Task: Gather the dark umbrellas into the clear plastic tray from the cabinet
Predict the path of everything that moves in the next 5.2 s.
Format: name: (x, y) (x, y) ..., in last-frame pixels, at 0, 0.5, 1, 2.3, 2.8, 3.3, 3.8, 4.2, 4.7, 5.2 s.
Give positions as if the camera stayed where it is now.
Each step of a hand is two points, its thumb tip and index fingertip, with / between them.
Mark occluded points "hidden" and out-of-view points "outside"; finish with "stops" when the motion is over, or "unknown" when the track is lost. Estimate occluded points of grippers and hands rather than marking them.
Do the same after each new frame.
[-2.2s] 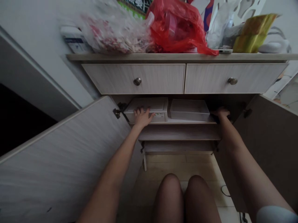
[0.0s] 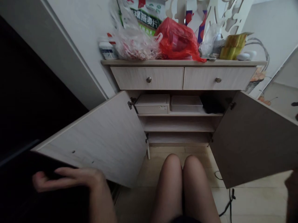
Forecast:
light wood cabinet door: (101, 140) (129, 135) (155, 122) (155, 118) stops
light wood cabinet door: (254, 139) (236, 136) (209, 120) (208, 117) (208, 118) stops
left hand: (62, 169)/(50, 154) (113, 154)/(110, 151) (173, 119)/(173, 118) (178, 107)/(179, 106) (178, 107)/(179, 106) (178, 109)/(179, 107) (180, 113)/(179, 114) (160, 107)/(166, 117) (163, 111)/(168, 120) (179, 108)/(179, 107)

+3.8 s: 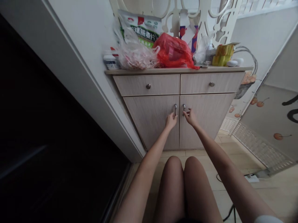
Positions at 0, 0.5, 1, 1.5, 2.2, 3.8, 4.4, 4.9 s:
light wood cabinet door: (155, 122) (155, 122) (155, 122) (155, 122) (152, 128) (103, 144) stops
light wood cabinet door: (205, 120) (205, 120) (205, 120) (207, 121) (209, 124) (253, 137) stops
clear plastic tray: (184, 107) (184, 107) (184, 107) (184, 107) (184, 107) (184, 107) (184, 108) (184, 143)
left hand: (178, 116)/(177, 117) (159, 112)/(165, 121) (162, 115)/(167, 123) (177, 112)/(177, 111) (168, 129)/(168, 129) (151, 126)/(148, 121) (175, 111)/(177, 111) (168, 155)/(172, 155)
right hand: (183, 114)/(186, 115) (197, 108)/(194, 121) (196, 112)/(193, 124) unknown

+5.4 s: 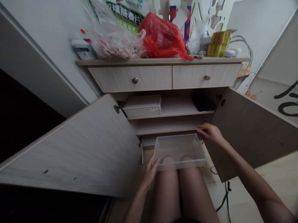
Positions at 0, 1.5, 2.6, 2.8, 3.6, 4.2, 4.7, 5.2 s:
dark plaid folded umbrella: hidden hidden (203, 103) (197, 104) (178, 150) stops
dark blue patterned folded umbrella: hidden hidden hidden hidden (208, 103) (206, 101) (205, 102) (189, 115)
right hand: (198, 130)/(197, 128) (192, 142)/(187, 139) (202, 108)/(203, 106) (200, 109)/(202, 108) (194, 149)/(188, 144) (202, 110)/(203, 107) (207, 108)/(209, 104) (199, 123)/(198, 119)

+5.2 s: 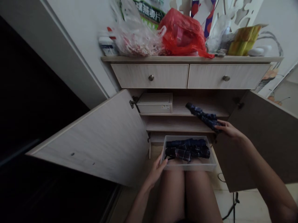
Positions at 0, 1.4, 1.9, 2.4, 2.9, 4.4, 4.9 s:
clear plastic tray: (188, 152) hidden (190, 152) (201, 146) (213, 140) hidden hidden
white plastic storage box: (155, 103) (155, 103) (159, 104) (163, 106) (156, 118) (182, 131) (187, 111)
navy folded umbrella: (185, 143) hidden (189, 143) (202, 137) (215, 130) hidden hidden
dark plaid folded umbrella: (187, 152) hidden (189, 151) (201, 144) (213, 138) hidden hidden
dark blue patterned folded umbrella: (203, 116) hidden (191, 157) (202, 151) (213, 144) hidden hidden
left hand: (168, 159)/(167, 150) (160, 111)/(157, 106) (166, 108)/(165, 103) (148, 104)/(145, 108) (136, 122)/(139, 121) (159, 135)/(160, 134) (167, 112)/(166, 114)

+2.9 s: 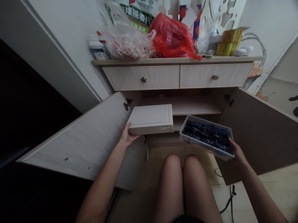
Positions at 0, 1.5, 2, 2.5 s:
white plastic storage box: (151, 119) (177, 130) (180, 110) (179, 106)
left hand: (131, 124)/(134, 123) (154, 136)/(155, 135) (162, 113)/(161, 115) (162, 108)/(160, 110)

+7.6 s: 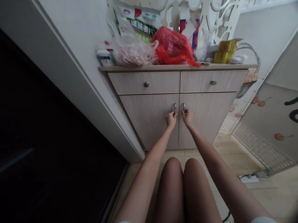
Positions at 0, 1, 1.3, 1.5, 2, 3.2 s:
light wood cabinet door: (153, 121) (153, 121) (153, 121) (153, 121) (152, 122) (110, 146)
left hand: (176, 114)/(177, 114) (165, 124)/(167, 117) (168, 126)/(169, 120) (175, 120)/(174, 114) (176, 114)/(177, 114) (85, 167)/(85, 164)
right hand: (183, 111)/(183, 112) (196, 123)/(193, 114) (195, 125)/(193, 117) (188, 119)/(188, 115) (184, 112)/(183, 113) unknown

